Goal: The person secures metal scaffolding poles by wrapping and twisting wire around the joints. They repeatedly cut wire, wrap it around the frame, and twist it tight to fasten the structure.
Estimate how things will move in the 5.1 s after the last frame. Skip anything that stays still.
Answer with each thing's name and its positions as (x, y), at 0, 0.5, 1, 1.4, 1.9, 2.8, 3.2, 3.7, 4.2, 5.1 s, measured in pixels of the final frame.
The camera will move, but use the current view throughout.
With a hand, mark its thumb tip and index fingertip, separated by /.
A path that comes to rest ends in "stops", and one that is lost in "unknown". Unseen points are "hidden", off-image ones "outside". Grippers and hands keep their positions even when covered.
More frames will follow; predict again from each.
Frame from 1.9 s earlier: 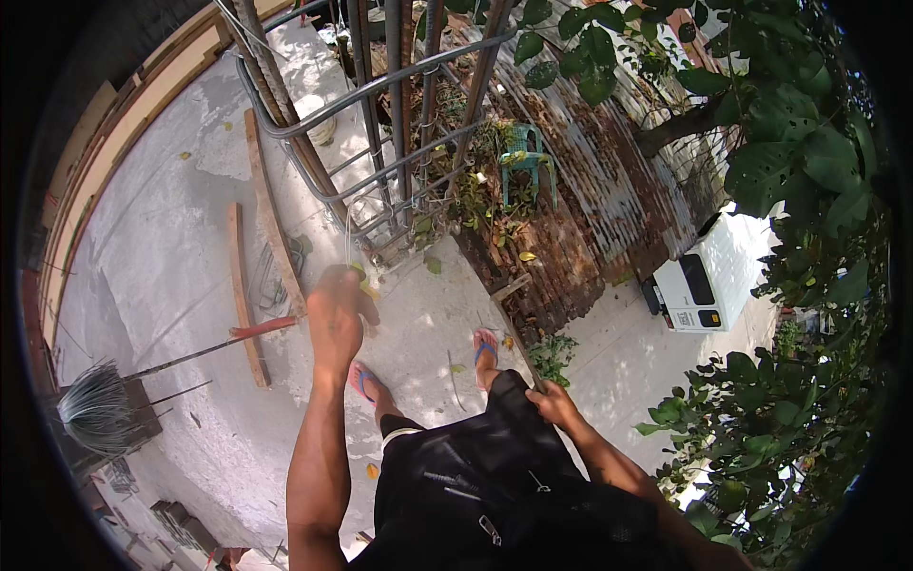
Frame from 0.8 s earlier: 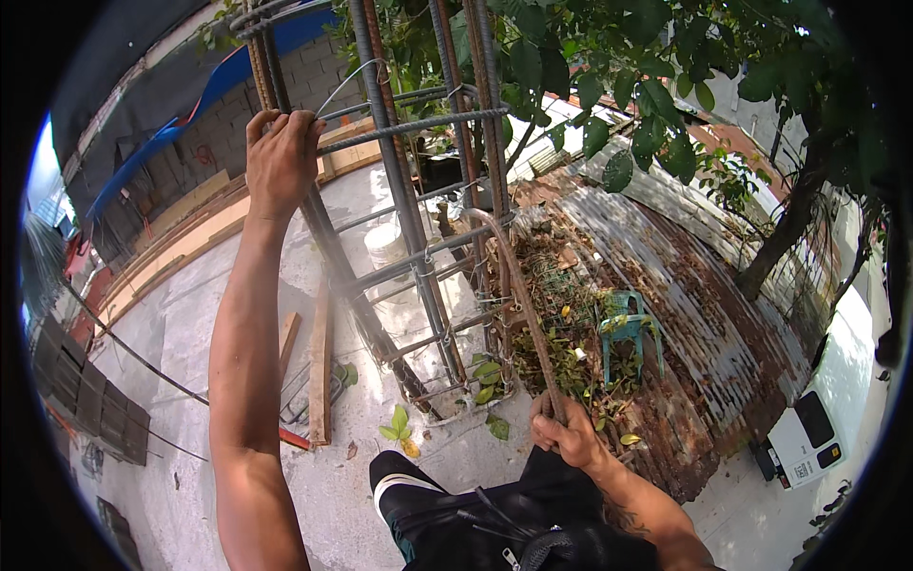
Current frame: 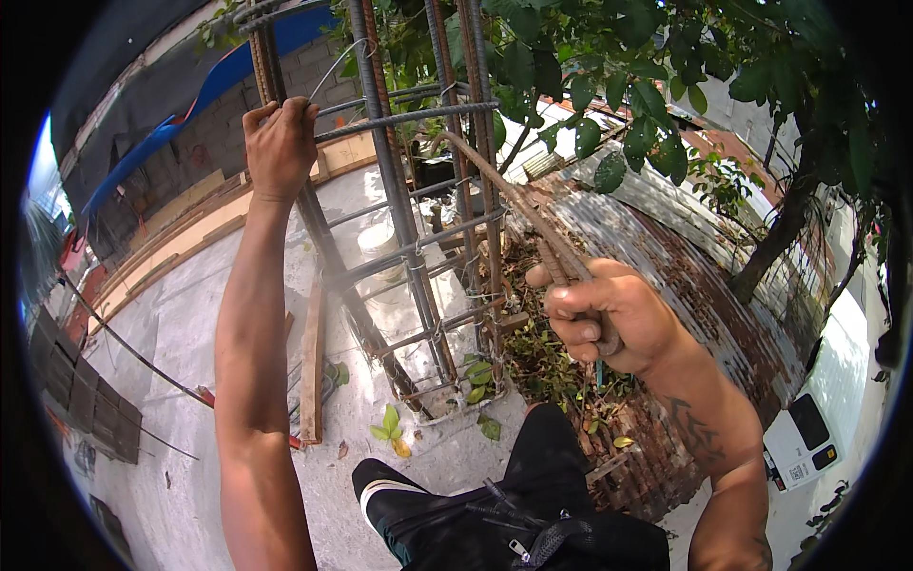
hooked rebar tying tool: (531, 221) (548, 217) (526, 244) (518, 224) (532, 242) (546, 137) (503, 122) (560, 230) (570, 315) (514, 75)
short piece of tie wire: (334, 67) (328, 64) (330, 66) (334, 59) (324, 66) (320, 76) (318, 74) (315, 72) (339, 230) (370, 137)
left hand: (315, 105)/(306, 105) (316, 98)/(305, 99) (312, 98)/(306, 97) (316, 97)/(307, 96) (314, 94)/(306, 90) (314, 99)/(308, 92) (315, 98)/(304, 96) (312, 96)/(306, 90) (350, 242)/(365, 247) (374, 151)/(392, 157)
right hand: (557, 283)/(543, 283) (573, 255)/(553, 262) (556, 289)/(557, 305) (563, 282)/(544, 290) (579, 281)/(555, 281) (639, 193)/(585, 198) (586, 141)/(521, 156) (563, 355)/(554, 334) (567, 426)/(565, 426) (661, 153)/(665, 163)

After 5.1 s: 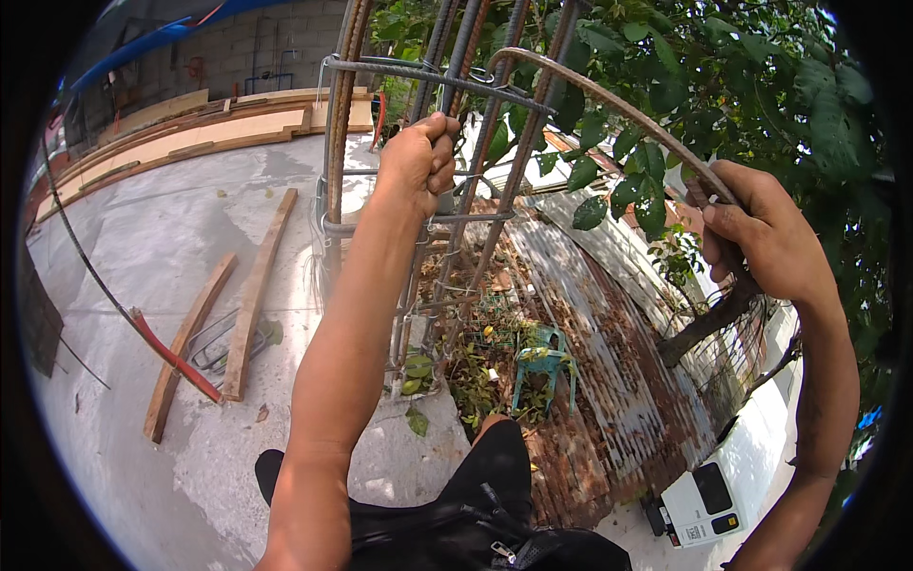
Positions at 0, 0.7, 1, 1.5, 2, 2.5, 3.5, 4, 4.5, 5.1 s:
hooked rebar tying tool: (628, 111) (611, 10) (595, 7) (594, 6) outside (584, 7) (597, 50) (614, 74) (516, 220) (575, 117)
short piece of tie wire: (441, 100) (438, 100) (442, 108) (449, 118) (445, 108) (457, 112) (491, 108) (490, 98) (480, 84) (471, 113)
left hand: (438, 114)/(454, 127) (431, 116)/(451, 130) (435, 127)/(457, 133) (440, 138)/(451, 150) (438, 131)/(436, 136) (422, 137)/(416, 152) (514, 101)/(526, 102) (487, 86)/(515, 108) (463, 81)/(488, 96) (480, 91)/(482, 138)
right hand: (712, 212)/(710, 220) (756, 22)/(731, 11) (714, 5)/outside outside outside outside (737, 24)/(716, 21) (771, 36)/(738, 91) (636, 278)/(603, 332) (743, 128)/(711, 158)

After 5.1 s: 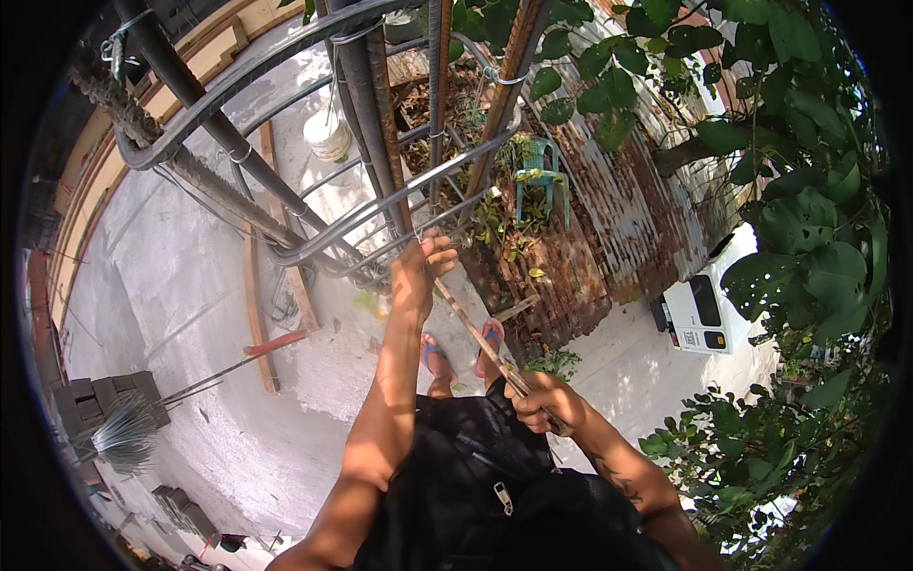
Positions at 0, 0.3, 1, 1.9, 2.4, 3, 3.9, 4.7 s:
hooked rebar tying tool: (478, 337) (490, 316) (507, 292) (517, 300) (427, 356) (459, 347) (477, 347) (422, 361)
left hand: (425, 237)/(435, 233) (416, 238)/(441, 220) (418, 243)/(443, 220) (433, 210)/(437, 228) (405, 230)/(426, 243) (403, 245)/(431, 246) (412, 246)/(397, 243) (409, 254)/(402, 251)
right hand: (516, 405)/(510, 396) (514, 399)/(528, 373) (556, 377)/(553, 363) (560, 327)/(542, 343) (452, 409)/(434, 407) (503, 395)/(513, 406) (514, 379)/(516, 392) (445, 426)/(462, 432)

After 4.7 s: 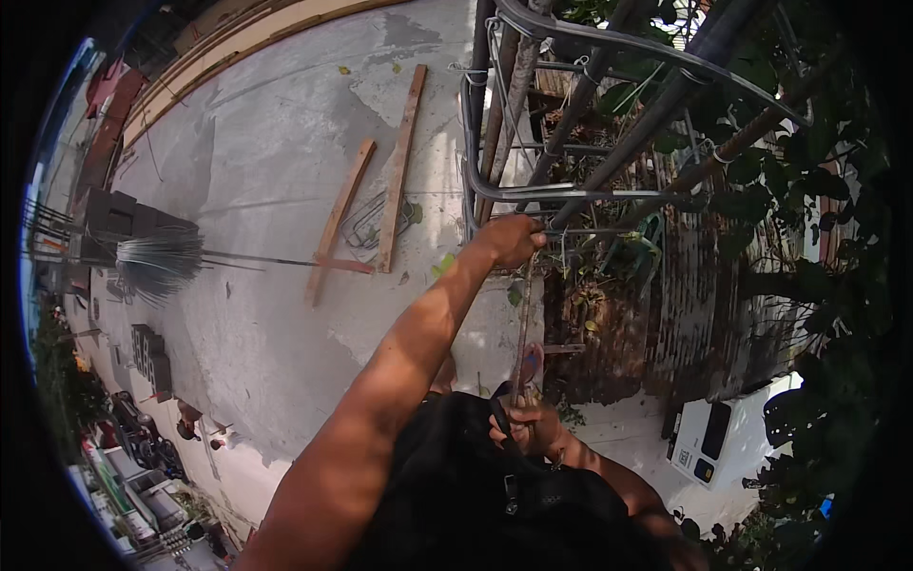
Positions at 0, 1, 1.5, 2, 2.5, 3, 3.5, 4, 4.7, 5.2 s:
hooked rebar tying tool: (522, 340) (511, 306) (593, 303) (633, 288) (633, 288) (638, 286) (653, 337) hidden hidden (559, 383)
left hand: (546, 245)/(537, 239) (570, 247)/(519, 234) (570, 252)/(513, 241) (582, 253)/(550, 222) (575, 260)/(546, 218) (586, 256)/(542, 227) (562, 240)/(544, 222) (495, 353)/(480, 345) (467, 229)/(467, 229) (460, 233)/(459, 234)
right hand: (511, 407)/(521, 420) (466, 345)/(467, 354) (588, 369)/(605, 367) (663, 360)/(658, 342) (654, 359)/(650, 346) (664, 366)/(671, 357) (659, 404)/(665, 398) (639, 410)/(644, 410) (540, 463)/(545, 471) (548, 450)/(553, 460)

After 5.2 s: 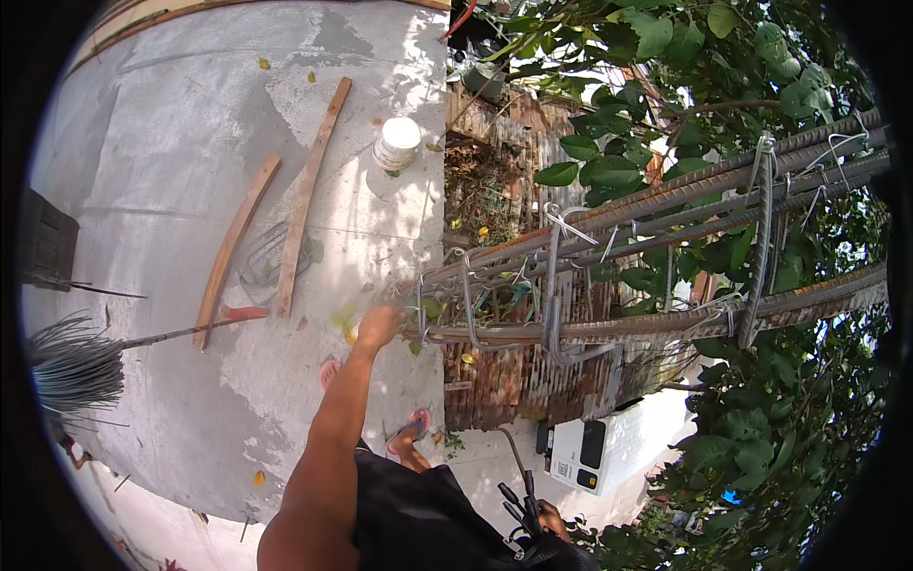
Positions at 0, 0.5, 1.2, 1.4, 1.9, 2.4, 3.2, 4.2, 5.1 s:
hooked rebar tying tool: (516, 457) (486, 486) (484, 452) (491, 437) hidden hidden hidden (479, 480) hidden
bundle of bent tie wires: (397, 295) (392, 294) (403, 303) (425, 359) (575, 443) (700, 466) (695, 330) (635, 333) (635, 333)
short piece of tie wire: hidden hidden hidden hidden hidden hidden hidden (596, 267) (594, 220)
left hand: (404, 315)/(400, 313) (417, 302)/(404, 316) (401, 312)/(402, 326) (407, 328)/(406, 343) (584, 399)/(562, 402) (819, 281)/(787, 270) (799, 227)/(796, 228) (591, 266)/(588, 254) (586, 197)/(571, 205)
right hand: (523, 512)/(526, 517) (507, 523)/(510, 525) (499, 489)/(502, 490) (509, 469)/(513, 469) (543, 446)/(546, 442) (539, 442)/(535, 444) (459, 489)/(460, 488) (468, 501)/(465, 509) (487, 499)/(484, 508)

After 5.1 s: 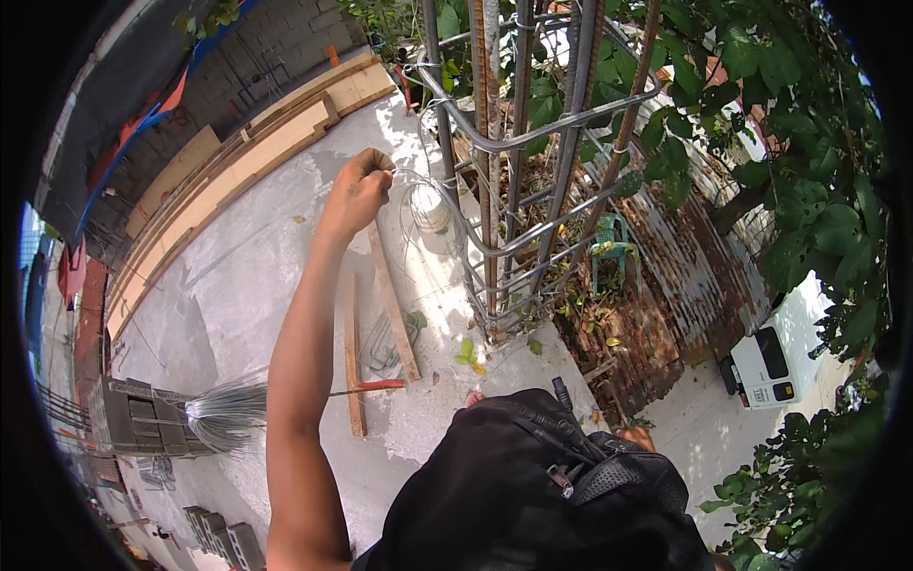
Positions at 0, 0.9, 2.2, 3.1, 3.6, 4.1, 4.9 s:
hooked rebar tying tool: hidden (618, 386) (489, 404) (501, 373) (533, 303) (527, 366) (479, 410)
short piece of tie wire: (407, 174) (364, 304) (528, 397) (424, 329) (470, 296) (498, 324) (475, 298)
left hand: (388, 172)/(390, 179) (338, 338)/(346, 348) (528, 393)/(522, 392) (465, 325)/(464, 320) (490, 317)/(486, 318) (491, 363)/(495, 354) (515, 404)/(514, 394)
right hand: (620, 435)/(621, 445) (623, 418)/(627, 415) (533, 395)/(527, 388) (535, 378)/(538, 372) (530, 351)/(530, 350) (517, 361)/(520, 361) (526, 395)/(520, 393)

